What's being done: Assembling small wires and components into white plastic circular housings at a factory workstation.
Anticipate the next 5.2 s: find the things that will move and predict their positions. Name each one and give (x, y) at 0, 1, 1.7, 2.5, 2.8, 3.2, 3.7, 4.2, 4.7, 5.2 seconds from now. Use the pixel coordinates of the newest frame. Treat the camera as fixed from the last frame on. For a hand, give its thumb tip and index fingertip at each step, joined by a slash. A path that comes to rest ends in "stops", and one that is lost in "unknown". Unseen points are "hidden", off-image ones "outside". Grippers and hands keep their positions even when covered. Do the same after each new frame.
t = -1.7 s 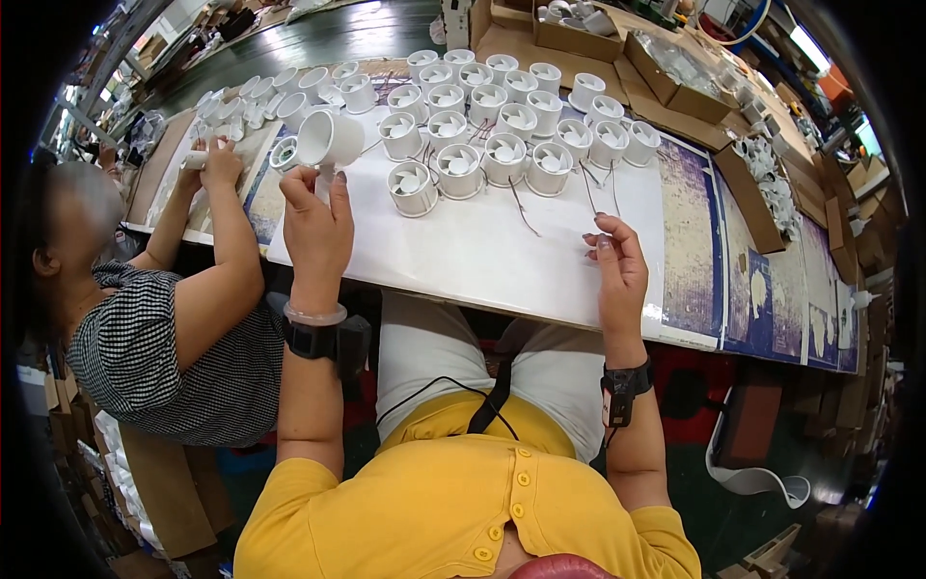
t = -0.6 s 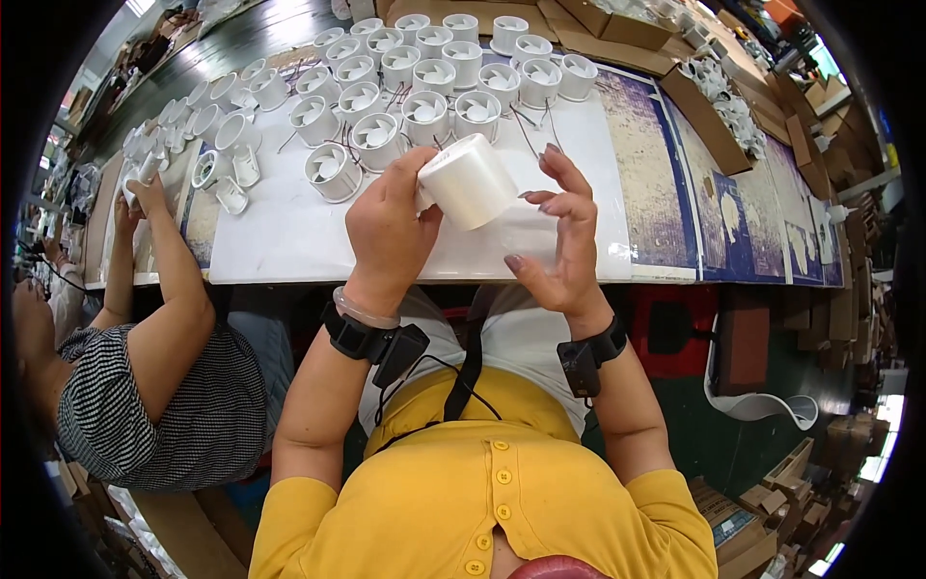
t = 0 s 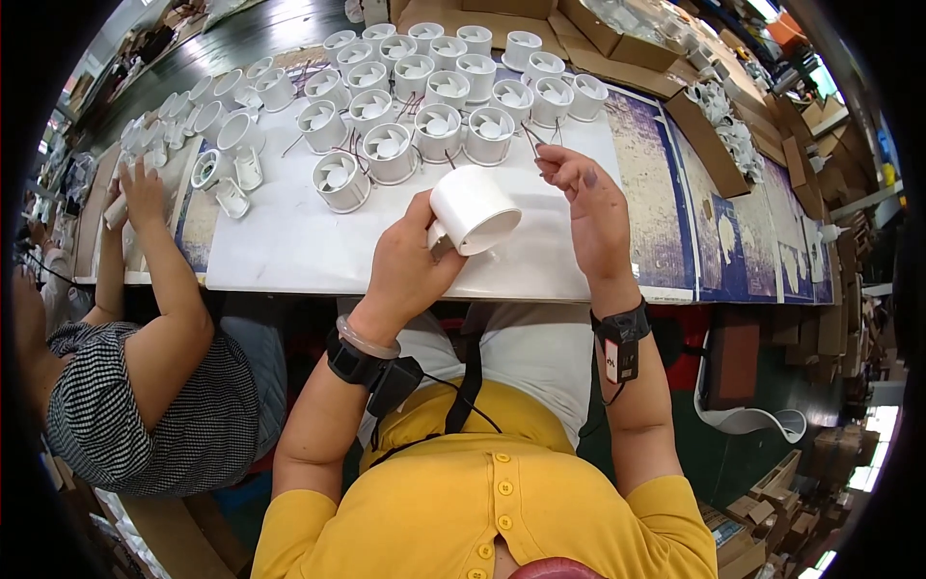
white plastic fan housing with grille: (473, 210) (450, 213) (435, 183) (459, 199) (463, 201) (465, 197) (466, 199) (473, 202) (465, 197) (473, 186)
white fan insert with wires: (586, 97) (580, 155) (537, 192) (540, 186) (531, 205) (542, 191) (532, 187) (529, 194) (533, 184) (537, 182)
left hand: (465, 242)/(453, 192) (462, 245)/(442, 199) (463, 222)/(439, 181) (475, 235)/(455, 194) (477, 240)/(459, 197) (479, 238)/(461, 194) (479, 238)/(461, 196) (485, 239)/(465, 195) (483, 237)/(461, 191) (477, 224)/(459, 176)
right hand: (574, 184)/(543, 169) (577, 172)/(584, 127) (543, 187)/(540, 180) (537, 196)/(542, 167) (537, 200)/(536, 181) (548, 191)/(544, 169) (524, 207)/(536, 169) (518, 218)/(533, 174) (528, 210)/(539, 168) (534, 201)/(542, 166)

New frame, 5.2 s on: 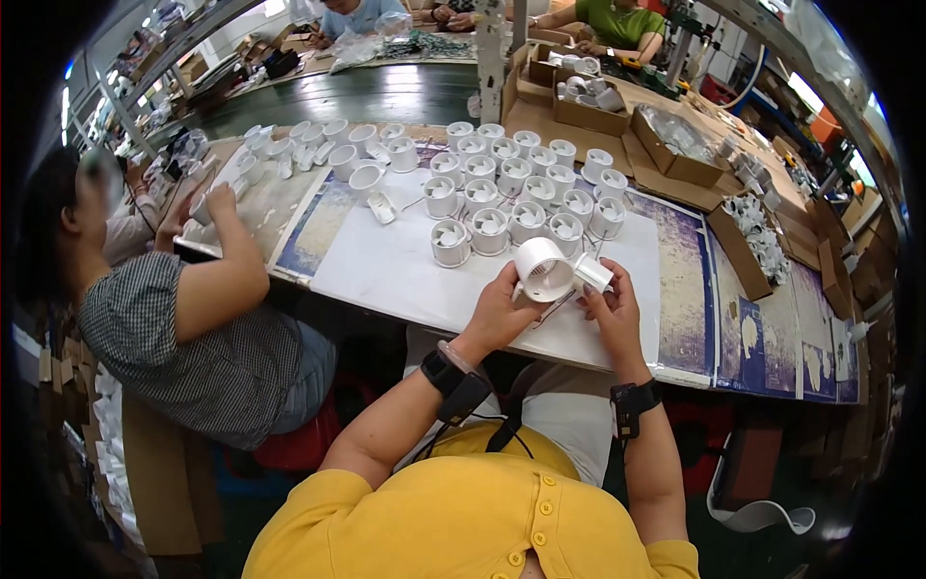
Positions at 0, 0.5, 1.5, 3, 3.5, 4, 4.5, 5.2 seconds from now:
white plastic fan housing with grille: (544, 269) (529, 254) (529, 250) (544, 271) stops
white fan insert with wires: (592, 272) (605, 252) (600, 282) stops
left hand: (542, 299)/(534, 260) (538, 288)/(531, 261) (543, 277)/(527, 249) (551, 304)/(534, 266) stops
right hand: (588, 288)/(598, 261) (614, 256)/(615, 244) (599, 293)/(611, 268) (585, 294)/(607, 270) stops

